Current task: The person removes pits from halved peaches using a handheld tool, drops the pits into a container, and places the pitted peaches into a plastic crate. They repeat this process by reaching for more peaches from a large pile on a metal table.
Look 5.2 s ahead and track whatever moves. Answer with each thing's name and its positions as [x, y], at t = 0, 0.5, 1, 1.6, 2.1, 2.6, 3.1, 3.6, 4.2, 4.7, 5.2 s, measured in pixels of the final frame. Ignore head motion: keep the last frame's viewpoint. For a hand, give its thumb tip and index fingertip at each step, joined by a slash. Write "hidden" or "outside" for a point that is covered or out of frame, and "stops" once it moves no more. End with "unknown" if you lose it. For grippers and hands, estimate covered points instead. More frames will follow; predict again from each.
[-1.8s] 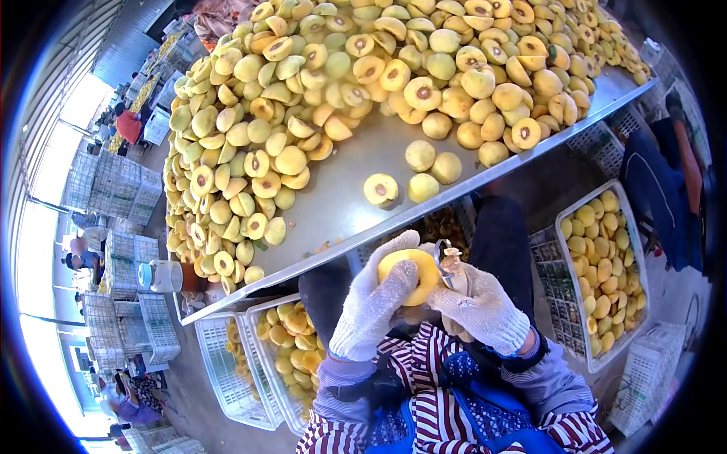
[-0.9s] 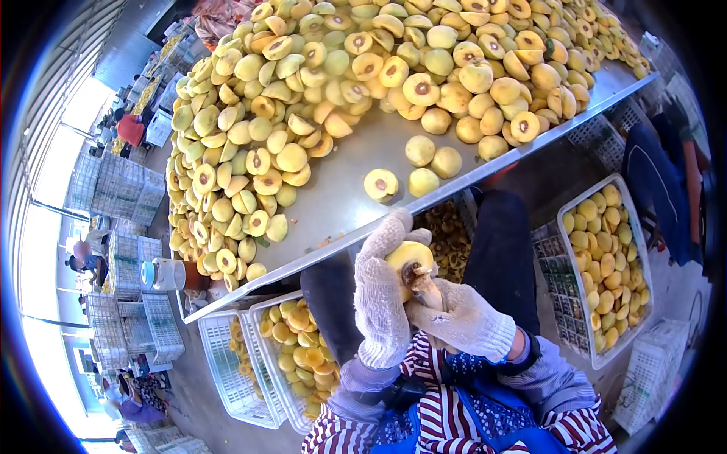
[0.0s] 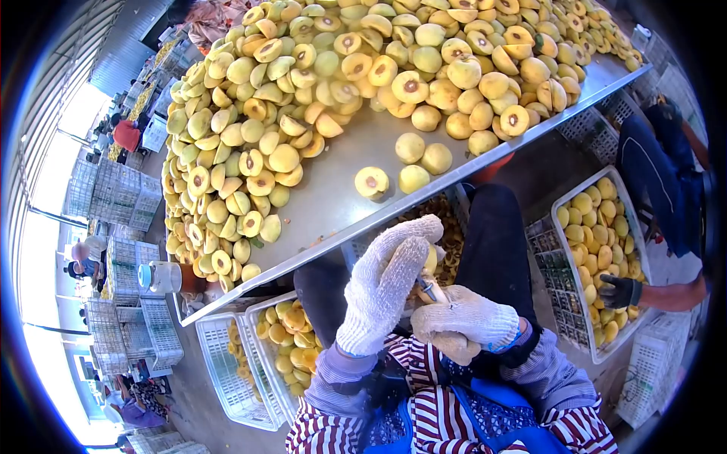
metal loop pitting tool with wooden handle: [433, 292] [428, 301] [434, 305] [402, 286] [435, 233] [420, 241] [429, 246] [417, 277] [420, 279] [406, 291] [424, 298]
yellow peach half: [428, 261] [436, 276] [385, 270] hidden hidden hidden hidden hidden hidden hidden hidden
greenish-yellow peach half: [371, 182] [371, 182] [371, 182] [371, 182] [375, 184] [365, 254] [390, 271] [374, 264] [385, 274] [376, 276] hidden
left hand: [420, 246]/[429, 228] [405, 241]/[451, 235] [347, 237]/[394, 230] [331, 241]/[320, 224] [375, 189]/[357, 171] [360, 252]/[360, 218] [407, 269]/[377, 241] [336, 261]/[359, 229] [394, 265]/[376, 242] [341, 271]/[367, 241] [405, 284]/[399, 251]
right hand: [413, 313]/[418, 324] [417, 330]/[420, 341] [420, 320]/[448, 341] [393, 319]/[401, 327] [424, 255]/[420, 255] [392, 263]/[397, 242] [407, 269]/[415, 238] [396, 303]/[399, 277] [401, 306]/[403, 277] [385, 314]/[394, 289] [404, 329]/[411, 338]

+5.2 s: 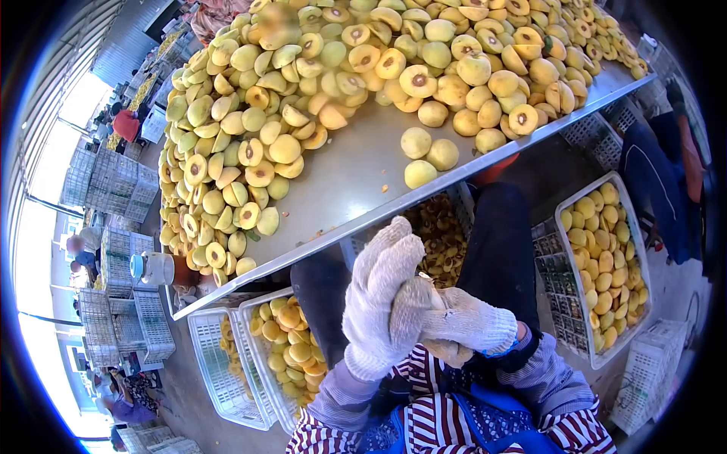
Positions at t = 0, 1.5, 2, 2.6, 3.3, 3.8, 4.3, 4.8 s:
metal loop pitting tool with wooden handle: [434, 296] [430, 289] [432, 289] [429, 303] [418, 306] [425, 291] [378, 305] [360, 321]
greenish-yellow peach half: hidden hidden [413, 250] [417, 266] [417, 277] [297, 308] hidden hidden
left hand: [416, 279]/[411, 244] [449, 237]/[434, 231] [444, 244]/[439, 229] [439, 257]/[434, 233] [389, 239]/[433, 241] [261, 292]/[301, 271] [321, 392]/[309, 390] [299, 337]/[277, 332]
right hand: [412, 329]/[418, 339] [423, 306]/[436, 329] [426, 304]/[437, 334] [424, 322]/[431, 346] [413, 333]/[410, 346] [421, 326]/[438, 330] [381, 330]/[387, 339] [361, 347]/[370, 353]

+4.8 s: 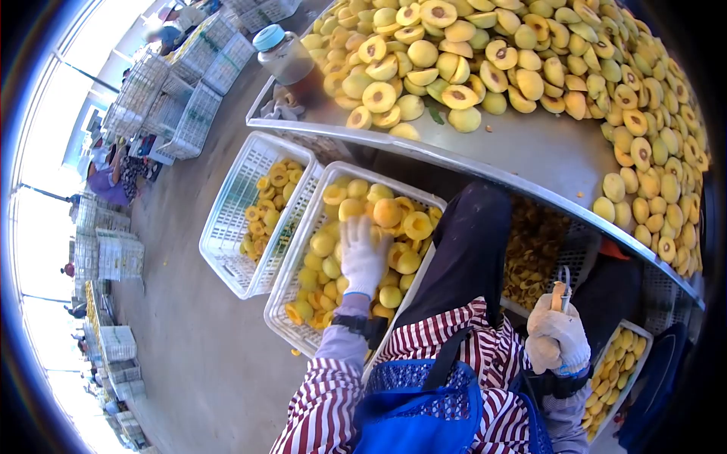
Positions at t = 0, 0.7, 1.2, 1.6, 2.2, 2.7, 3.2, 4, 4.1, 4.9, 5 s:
metal loop pitting tool with wooden handle: [561, 294] [558, 286] [642, 299] [633, 300] [634, 296] [629, 294] [628, 292] [600, 295] [599, 296] [594, 300] [600, 303]
orange-yellow peach half: hidden hidden hidden hidden hidden [600, 172] [619, 187] [624, 275] [621, 276] [633, 282] [631, 283]
left hand: [387, 242]/[370, 221] [448, 200]/[449, 185] [644, 243]/[653, 228] [674, 272]/[679, 264] [617, 219]/[619, 204] [600, 174]/[600, 158] [627, 196]/[615, 177] [635, 253]/[622, 238] [634, 253]/[621, 239] [643, 266]/[629, 245] [639, 269]/[631, 249]
right hand: [538, 318]/[540, 328] [537, 304]/[530, 318] [634, 298]/[625, 308] [625, 299]/[619, 311] [628, 299]/[620, 305] [624, 298]/[615, 297] [624, 297]/[612, 297] [596, 303]/[589, 301] [594, 303]/[587, 301] [588, 309]/[577, 301] [594, 311]/[579, 304]

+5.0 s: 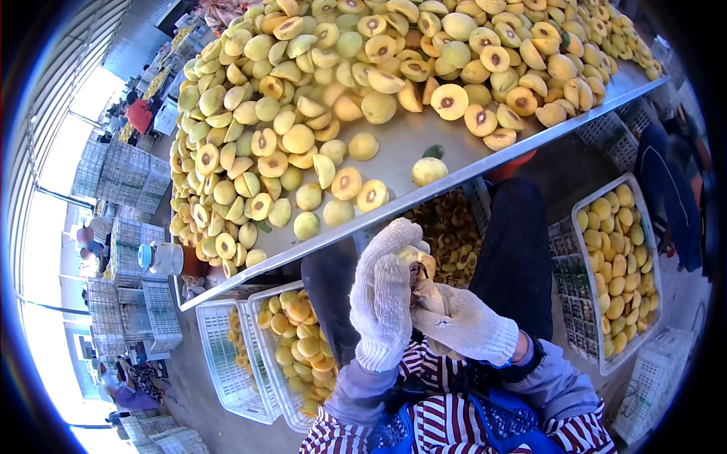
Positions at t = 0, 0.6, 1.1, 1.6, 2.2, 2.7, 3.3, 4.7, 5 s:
metal loop pitting tool with wooden handle: [427, 293] [442, 304] [448, 308] [437, 305] [414, 284] [402, 286] [405, 293] [408, 308] [412, 288]
orange-yellow peach half: [417, 267] [437, 272] [455, 277] [377, 277] hidden hidden hidden hidden hidden
pale green peach half: [307, 225] [307, 225] [307, 225] [307, 225] [304, 213] [372, 256] [389, 261] hidden hidden
pale yellow peach half: [337, 213] [337, 213] [337, 213] [337, 213] [337, 213] [337, 213] [337, 213] [337, 213] [329, 195]
left hand: [391, 260]/[401, 230] [438, 261]/[441, 237] [447, 275]/[456, 240] [342, 244]/[372, 232] [310, 212]/[300, 203] [337, 233]/[379, 224] [357, 240]/[391, 224] [298, 261]/[290, 252] [341, 200]/[320, 190]
right hand: [406, 315]/[404, 309] [426, 328]/[436, 346] [453, 323]/[442, 345] [440, 339]/[455, 340] [399, 311]/[404, 312] [385, 305]/[391, 298] [388, 313]/[395, 314] [398, 337]/[415, 345] [399, 317]/[415, 324]

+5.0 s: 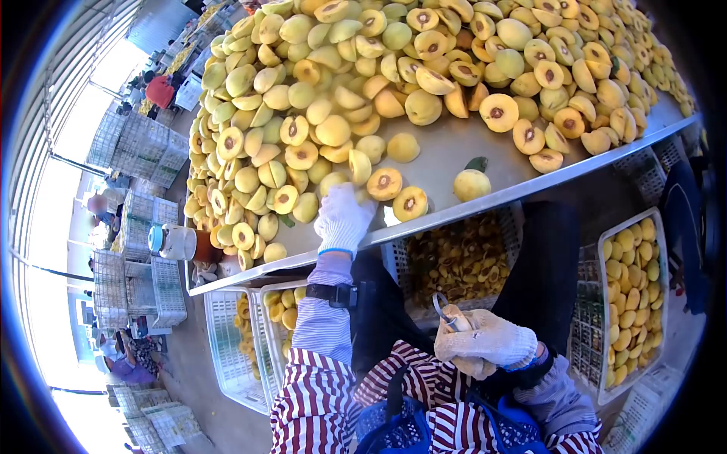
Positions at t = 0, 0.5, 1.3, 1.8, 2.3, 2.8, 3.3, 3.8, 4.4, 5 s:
metal loop pitting tool with wooden handle: [451, 316] [446, 302] [460, 315] [448, 365] [450, 323] [468, 287] [463, 297] [468, 310] [470, 305] [483, 318]
pale yellow peach half: [362, 196] [397, 243] [453, 286] [433, 296] hidden hidden hidden hidden hidden hidden
yellow peach half: [410, 203] [410, 203] [410, 203] [410, 203] [410, 203] [429, 228] [459, 276] [470, 284] [470, 278] [487, 283]
left hand: [375, 203]/[353, 189] [352, 225]/[403, 210] [433, 277]/[449, 240] [390, 260]/[445, 259] [404, 215]/[379, 212] [424, 216]/[426, 195] [436, 271]/[452, 230] [476, 276]/[483, 254] [453, 263]/[471, 246] [489, 285]/[482, 250]
right hand: [436, 345]/[448, 351] [429, 325]/[425, 311] [440, 344]/[449, 354] [447, 401]/[455, 404] [438, 355]/[447, 362] [449, 311]/[442, 295] [447, 316]/[443, 308] [450, 332]/[451, 333] [452, 318]/[453, 321] [467, 341]/[476, 360]

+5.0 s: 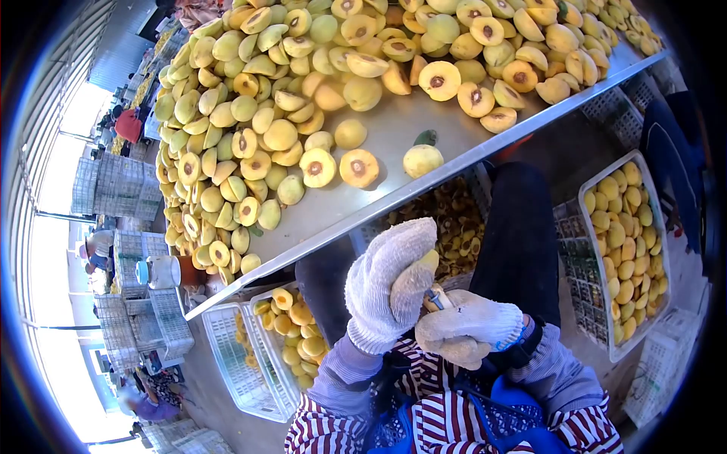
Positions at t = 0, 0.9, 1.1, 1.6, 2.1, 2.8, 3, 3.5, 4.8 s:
metal loop pitting tool with wooden handle: [437, 300] [435, 302] [424, 301] [424, 316] [419, 313] [424, 329] [415, 331] [404, 339] [424, 277]
yellow peach half: [428, 263] [434, 270] [429, 275] [431, 292] [421, 285] [422, 315] [409, 329] [380, 349] hidden
orange-yellow peach half: [359, 168] [359, 168] [359, 168] [359, 168] [359, 168] [359, 168] [359, 168] [359, 168] [393, 234]
left hand: [424, 267]/[420, 228] [431, 248]/[434, 234] [434, 256]/[443, 254] [432, 264]/[455, 257] [414, 248]/[433, 240] [431, 285]/[436, 264] [420, 294]/[446, 280] [354, 296]/[411, 284] [398, 236]/[375, 204]
right hand: [422, 326]/[439, 345] [416, 328]/[429, 343] [412, 331]/[426, 345] [421, 341]/[424, 360] [403, 335]/[425, 352] [416, 347]/[419, 369] [411, 352]/[411, 374] [401, 368]/[407, 383] [417, 294]/[435, 281]

